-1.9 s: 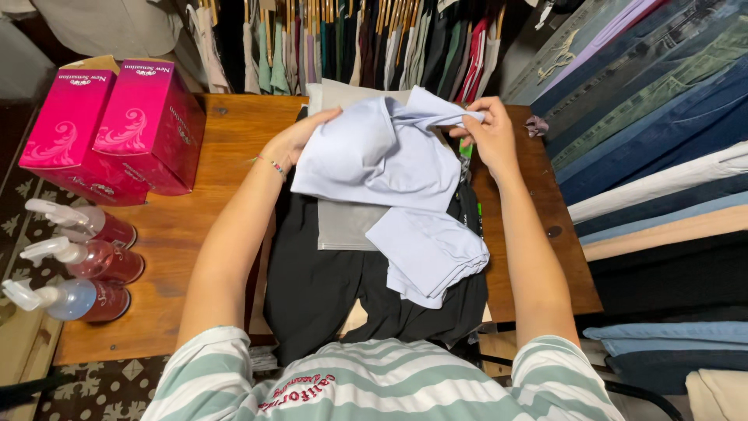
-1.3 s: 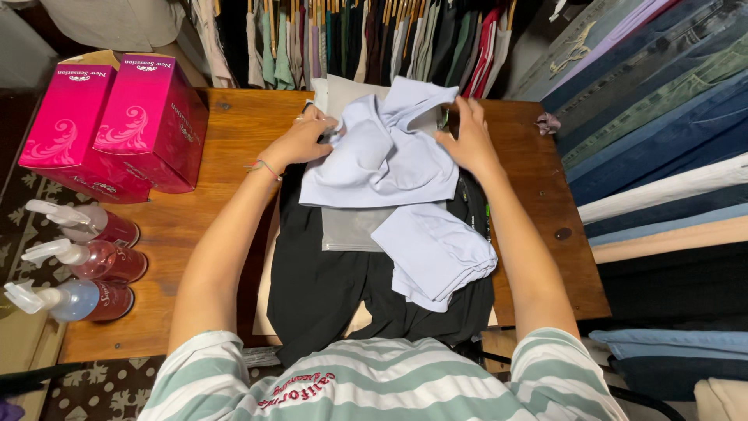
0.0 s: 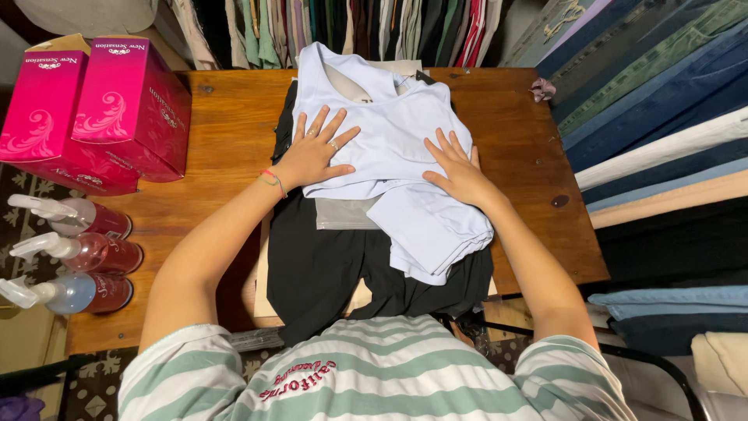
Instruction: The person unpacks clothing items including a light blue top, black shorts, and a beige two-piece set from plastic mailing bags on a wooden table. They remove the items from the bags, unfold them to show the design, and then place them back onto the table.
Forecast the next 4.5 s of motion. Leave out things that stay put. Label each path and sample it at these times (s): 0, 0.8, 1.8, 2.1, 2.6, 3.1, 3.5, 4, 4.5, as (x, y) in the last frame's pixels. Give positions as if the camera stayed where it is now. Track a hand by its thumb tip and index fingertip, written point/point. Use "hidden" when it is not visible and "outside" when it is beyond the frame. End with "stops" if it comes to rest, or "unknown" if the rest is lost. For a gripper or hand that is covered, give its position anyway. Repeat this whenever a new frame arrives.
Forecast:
light blue sports top: (376, 131) (380, 91) stops
light blue shorts: (430, 230) (451, 217) (419, 189) (390, 214) (380, 226) (392, 204) stops
left hand: (363, 175)/(365, 130) (404, 267)/(427, 204) (357, 180)/(365, 154) (284, 156)/(286, 135) (322, 212)/(316, 172) (308, 207)/(311, 169) (373, 224)/(363, 188) (291, 179)/(328, 155) (375, 222)/(349, 184)
right hand: (422, 180)/(423, 148) (503, 164)/(500, 148) (512, 185)/(509, 156) (535, 146)/(529, 138) (418, 208)/(436, 167) (437, 189)/(449, 153) (401, 222)/(413, 187) (481, 182)/(443, 163) (400, 222)/(426, 188)

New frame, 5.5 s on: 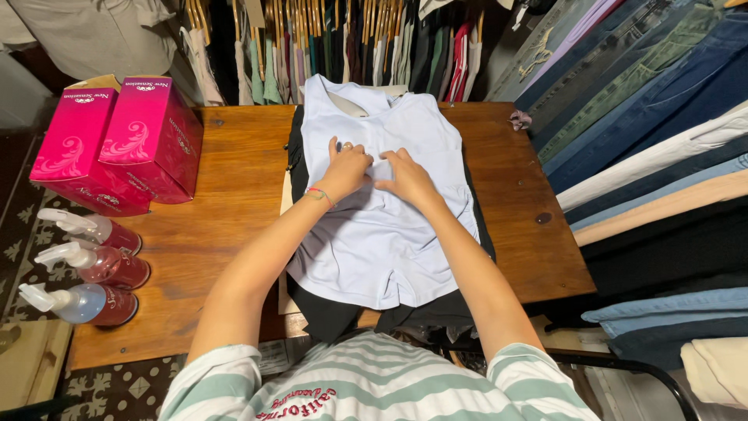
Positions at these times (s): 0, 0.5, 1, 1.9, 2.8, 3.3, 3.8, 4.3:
light blue sports top: (379, 124) (379, 124) (379, 124) (379, 124) (381, 136) (375, 136) (383, 99) (394, 131)
light blue shorts: (380, 228) (384, 241) (400, 145) (368, 228) (364, 237) stops
left hand: (376, 187)/(377, 166) (385, 221)/(398, 197) (370, 170)/(345, 138) (353, 207)/(361, 190) (354, 200)/(368, 165) (327, 214)/(342, 197) (293, 83)/(303, 70) (277, 71)/(270, 92)
right hand: (369, 195)/(378, 160) (412, 212)/(430, 209) (479, 181)/(455, 167) (364, 265)/(362, 227) (448, 165)/(440, 159) (465, 193)/(443, 177) (487, 90)/(482, 82) (516, 82)/(512, 59)

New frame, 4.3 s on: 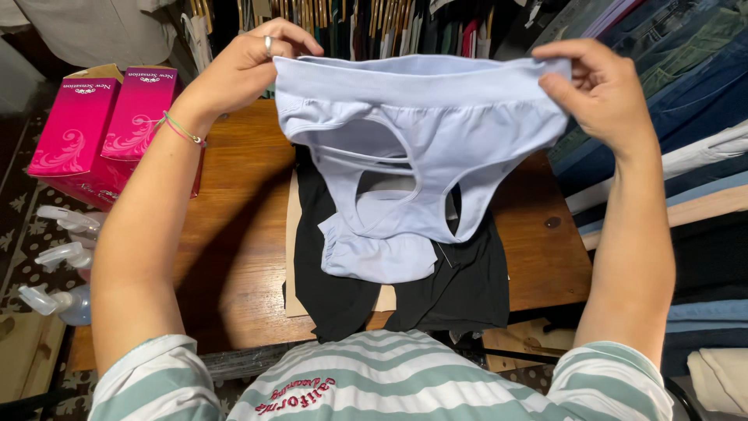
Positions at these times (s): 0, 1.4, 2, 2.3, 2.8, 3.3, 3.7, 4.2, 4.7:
light blue sports top: (415, 134) (419, 171) (384, 244) (385, 243) (389, 266) (473, 263) (491, 256) (458, 256) (407, 236)
light blue shorts: (376, 254) (376, 254) (376, 254) (333, 259) (336, 268) (420, 249) (436, 245) (399, 243) (352, 229)
frosted plastic bag marked HLM XL: (386, 182) (386, 182) (386, 182) (386, 182) (386, 182) (386, 182) (384, 136) (382, 137) (387, 129)
left hand: (294, 67)/(286, 89) (381, 183)/(394, 155) (359, 235)/(342, 205) (355, 237)/(345, 194) (403, 267)/(390, 249) (406, 236)/(401, 218) (393, 227)/(390, 225) (395, 235)/(388, 222) (391, 211)/(391, 200)
right hand: (544, 87)/(540, 62) (438, 161)/(447, 142) (402, 244)/(425, 214) (399, 242)/(429, 203) (409, 281)/(410, 219) (438, 264)/(430, 241) (438, 264)/(425, 244) (434, 237)/(413, 222) (430, 224)/(402, 214)

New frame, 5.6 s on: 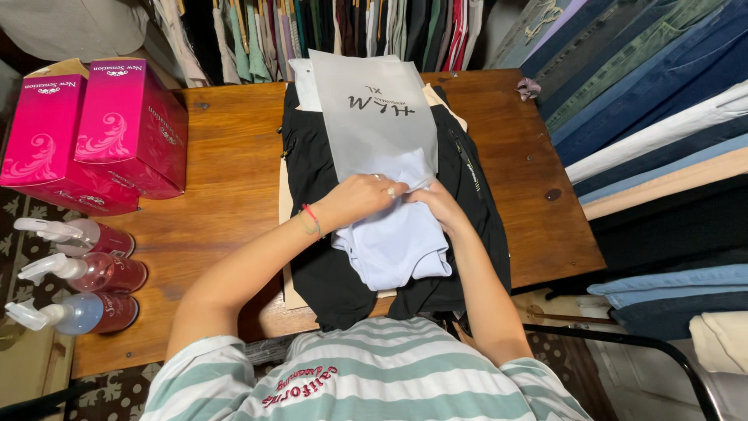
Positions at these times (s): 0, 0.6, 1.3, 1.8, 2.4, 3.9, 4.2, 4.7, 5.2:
light blue sports top: (395, 234) (399, 225) (412, 219) (420, 215) (415, 215) (407, 204) (393, 165) (372, 153) (373, 149)
frosted plastic bag marked HLM XL: (376, 119) (370, 126) (367, 125) (368, 132) (360, 135) (380, 124) (371, 132) (374, 128) (363, 136)
left hand: (396, 200)/(404, 196) (355, 213)/(366, 202) (408, 196)/(402, 162) (406, 200)/(423, 175) (406, 209)/(409, 207) (423, 174)/(423, 174) (444, 198)/(435, 197) (427, 210)/(432, 203) (407, 204)/(420, 184)
right hand: (397, 202)/(403, 187) (402, 207)/(418, 182) (439, 205)/(427, 199) (427, 199)/(417, 201) (433, 183)/(415, 187) (390, 225)/(438, 183) (411, 195)/(423, 180) (406, 204)/(421, 181) (425, 236)/(430, 209)

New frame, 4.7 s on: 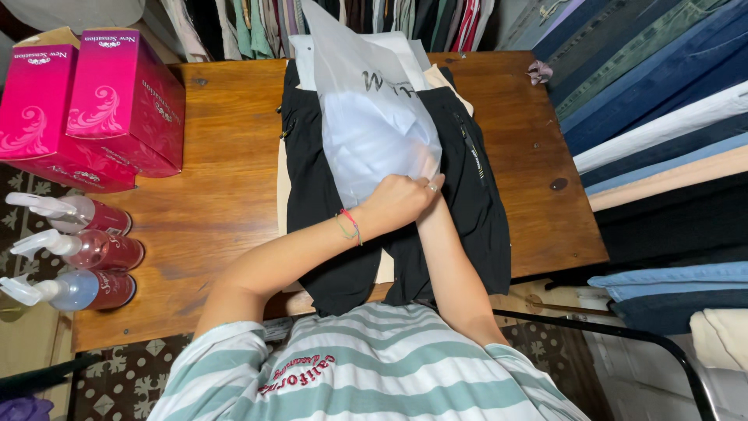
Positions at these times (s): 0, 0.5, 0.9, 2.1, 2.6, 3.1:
light blue sports top: (372, 138) (372, 134) (359, 113) (354, 130) stops
frosted plastic bag marked HLM XL: (374, 112) (362, 121) (365, 124) (365, 152) (365, 156) (361, 157)
left hand: (426, 199)/(432, 192) (406, 193)/(419, 172) (422, 216)/(452, 200) (337, 248)/(365, 219) (325, 257)/(349, 224) (352, 265)/(366, 252)
right hand: (406, 192)/(421, 169) (424, 225)/(429, 198) (381, 194)/(370, 164) (387, 197)/(385, 160) (445, 244)/(444, 231) (437, 235)/(433, 233)

